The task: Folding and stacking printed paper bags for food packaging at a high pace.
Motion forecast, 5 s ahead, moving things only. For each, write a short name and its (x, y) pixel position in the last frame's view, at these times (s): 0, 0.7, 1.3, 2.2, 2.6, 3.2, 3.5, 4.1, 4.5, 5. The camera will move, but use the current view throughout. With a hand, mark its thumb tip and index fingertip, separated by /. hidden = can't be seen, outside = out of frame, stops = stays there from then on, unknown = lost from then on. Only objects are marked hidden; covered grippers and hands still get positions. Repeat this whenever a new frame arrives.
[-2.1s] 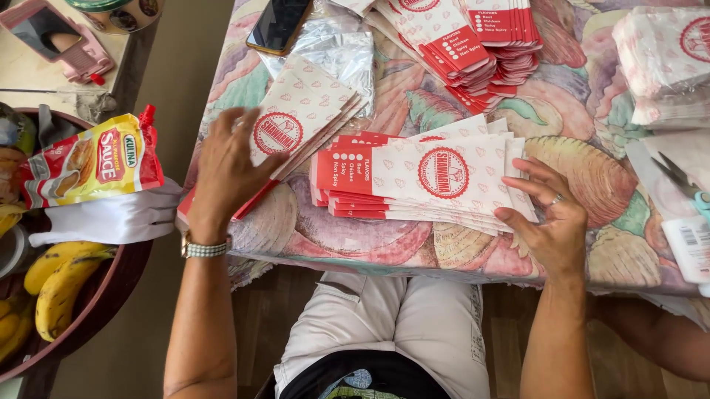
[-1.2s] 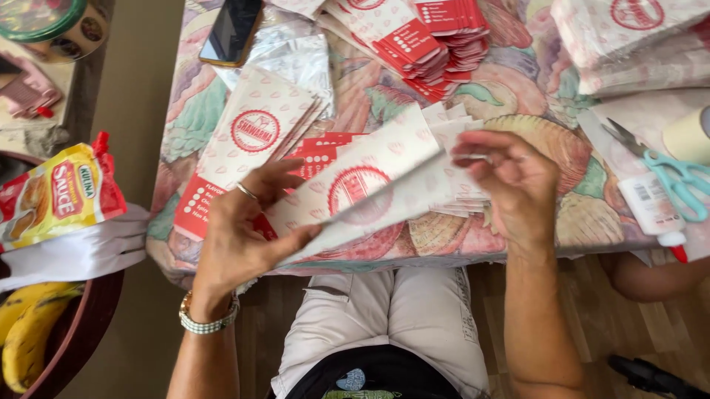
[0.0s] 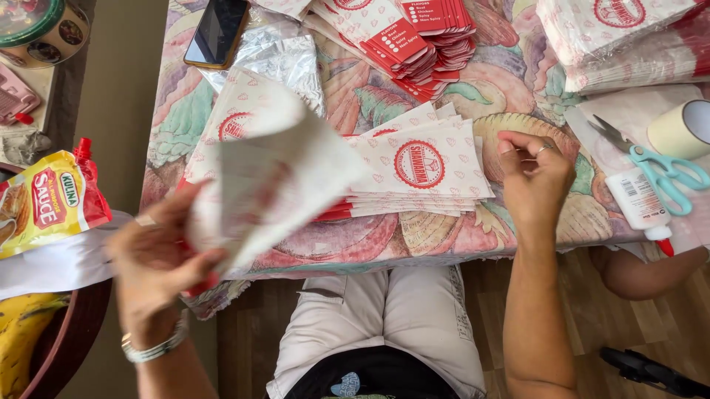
nested bunch of printed paper bags: (264, 194) (354, 222) (296, 218) (198, 216) (326, 227) (307, 229) (147, 198) (403, 177) hidden hidden
nested bunch of printed paper bags: hidden hidden hidden hidden hidden hidden hidden hidden (243, 134) (222, 146)
single printed paper bag: hidden (447, 185) (407, 167) hidden hidden hidden hidden hidden hidden hidden
single printed paper bag: hidden hidden hidden (392, 156) (407, 178) hidden hidden hidden hidden hidden
single printed paper bag: hidden hidden hidden hidden hidden (420, 192) (394, 170) hidden hidden hidden
left hand: (223, 253)/(193, 190) (315, 263)/(311, 194) (249, 268)/(232, 207) (179, 274)/(133, 216) (289, 275)/(276, 209) (278, 269)/(262, 205) (135, 271)/(99, 216) (385, 206)/(384, 150) (263, 152)/(238, 114) (223, 190)/(165, 139)
right hand: (504, 146)/(502, 136) (453, 176)/(458, 164) (480, 146)/(483, 144) (492, 147)/(497, 139) (448, 170)/(448, 160) (471, 157)/(482, 147) (482, 156)/(486, 145) (483, 157)/(479, 151) (463, 167)/(469, 155) (473, 168)/(474, 166)

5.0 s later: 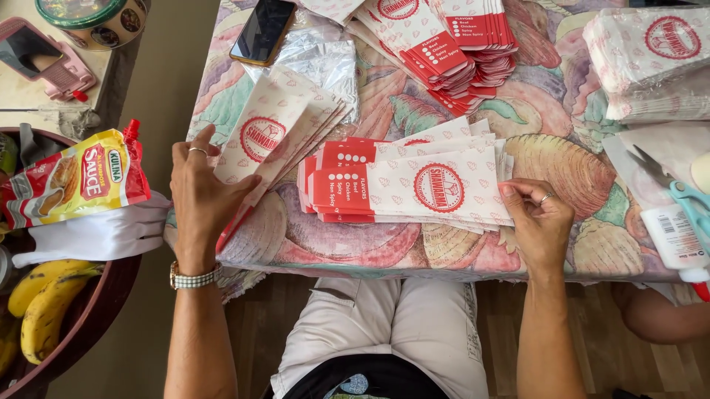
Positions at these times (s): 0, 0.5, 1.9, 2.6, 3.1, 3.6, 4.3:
nested bunch of printed paper bags: (261, 140) (395, 210) (231, 193) (381, 231) (364, 231) (249, 196) (308, 204)
single printed paper bag: hidden hidden (435, 159) (396, 168) (396, 168) hidden hidden
single printed paper bag: hidden hidden hidden hidden (467, 195) (430, 173) (433, 185)
left hand: (256, 182)/(209, 128) (338, 245)/(333, 176) (197, 250)/(148, 189) (338, 275)/(328, 201) (321, 267)/(313, 202) (201, 266)/(157, 195) (256, 260)/(226, 191)
right hand: (504, 187)/(506, 185) (505, 183)/(497, 162) (526, 175)/(531, 172) (464, 212)/(469, 198) (474, 194)/(477, 183) (519, 172)/(522, 164) (434, 202)/(435, 187)

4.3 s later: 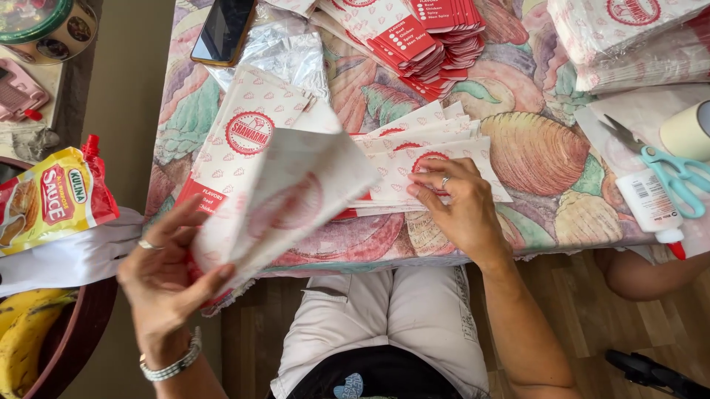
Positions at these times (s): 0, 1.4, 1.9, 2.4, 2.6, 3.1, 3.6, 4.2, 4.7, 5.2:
thick stack of red and white paper bags: (399, 168) (399, 168) (399, 168) (386, 178) (384, 175) (389, 183) (397, 189) (435, 157) (484, 53) (494, 58)
nested bunch of printed paper bags: (283, 205) (191, 150) (217, 161) stops
left hand: (234, 268)/(194, 200) (163, 207)/(124, 163) (341, 236)/(318, 122) (361, 238)/(363, 149) (358, 231)/(366, 138) (354, 227)/(377, 139) (357, 230)/(379, 143) (409, 222)/(409, 118) (444, 131)/(381, 26) (450, 151)/(408, 41)
right hand: (411, 190)/(411, 174) (487, 151)/(488, 149) (428, 144)/(424, 109) (393, 160)/(412, 132) (394, 185)/(397, 136) (400, 200)/(392, 139) (398, 206)/(404, 155) (434, 176)/(435, 112) (408, 154)/(433, 107) (402, 184)/(413, 118)

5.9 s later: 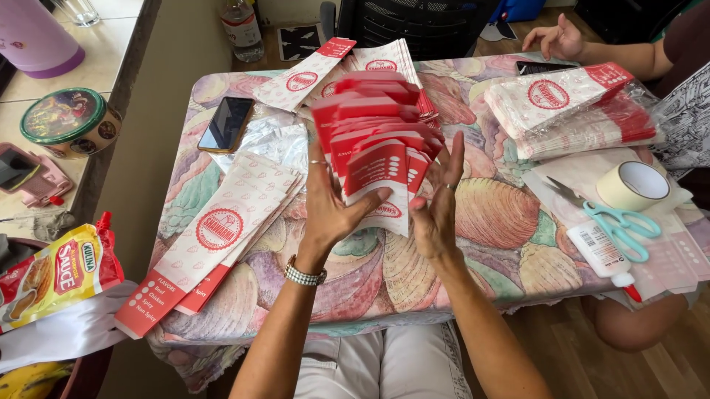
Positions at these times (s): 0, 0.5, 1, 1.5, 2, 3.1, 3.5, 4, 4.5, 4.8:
thick stack of red and white paper bags: (377, 150) (380, 143) (399, 139) (376, 150) (366, 201) (391, 240) (392, 236) (394, 237) (390, 233) (389, 233)
thin stack of printed paper bags: (220, 238) (220, 238) (220, 238) (220, 238) (220, 238) (228, 182) (336, 140) (378, 101) (381, 108) (375, 105)
left hand: (389, 194)/(329, 119) (388, 199)/(327, 113) (394, 192)/(355, 138) (373, 197)/(348, 155) (344, 245)/(306, 179) (231, 242)/(184, 176) (328, 185)/(301, 105) (364, 139)/(354, 67) (377, 133)/(367, 101) (384, 119)/(378, 64)
right hand: (415, 204)/(461, 130) (379, 223)/(387, 155) (404, 180)/(397, 152) (364, 218)/(379, 166) (418, 239)/(423, 216) (420, 241)/(416, 225) (421, 234)/(416, 218) stops

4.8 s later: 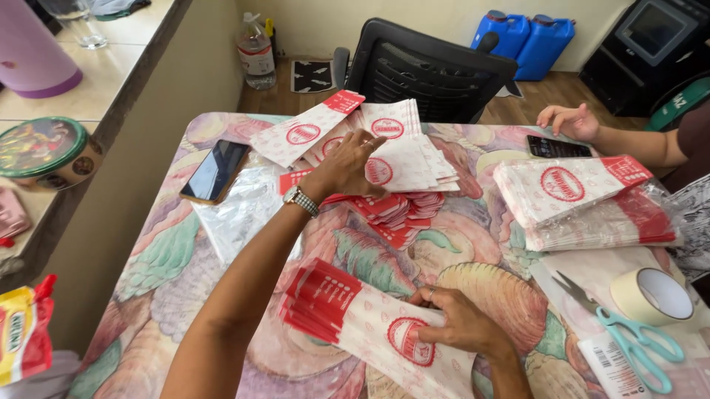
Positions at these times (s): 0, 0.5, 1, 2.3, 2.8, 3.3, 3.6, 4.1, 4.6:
thick stack of red and white paper bags: (377, 327) (360, 356) outside (226, 366) (340, 344) (393, 303) (380, 291) (367, 270) (353, 275)
white glue bottle with red tip: (614, 369) (614, 369) (614, 369) (614, 369) (614, 369) (614, 369) (614, 369) (605, 363) (548, 340)
left hand: (385, 196)/(385, 136) (310, 363)/(371, 295) outside/(333, 324) outside/(201, 318) (287, 369)/(328, 305) (332, 335)/(377, 252) (327, 333)/(362, 250) (342, 311)/(348, 241) (344, 325)/(345, 320)
right hand: (419, 334)/(409, 309) (394, 351)/(395, 322) (370, 392)/(367, 350) (364, 386)/(386, 316) (396, 341)/(421, 301) (429, 293)/(444, 268) (495, 303)/(515, 288) (583, 375)/(647, 366) (554, 341)/(564, 340)

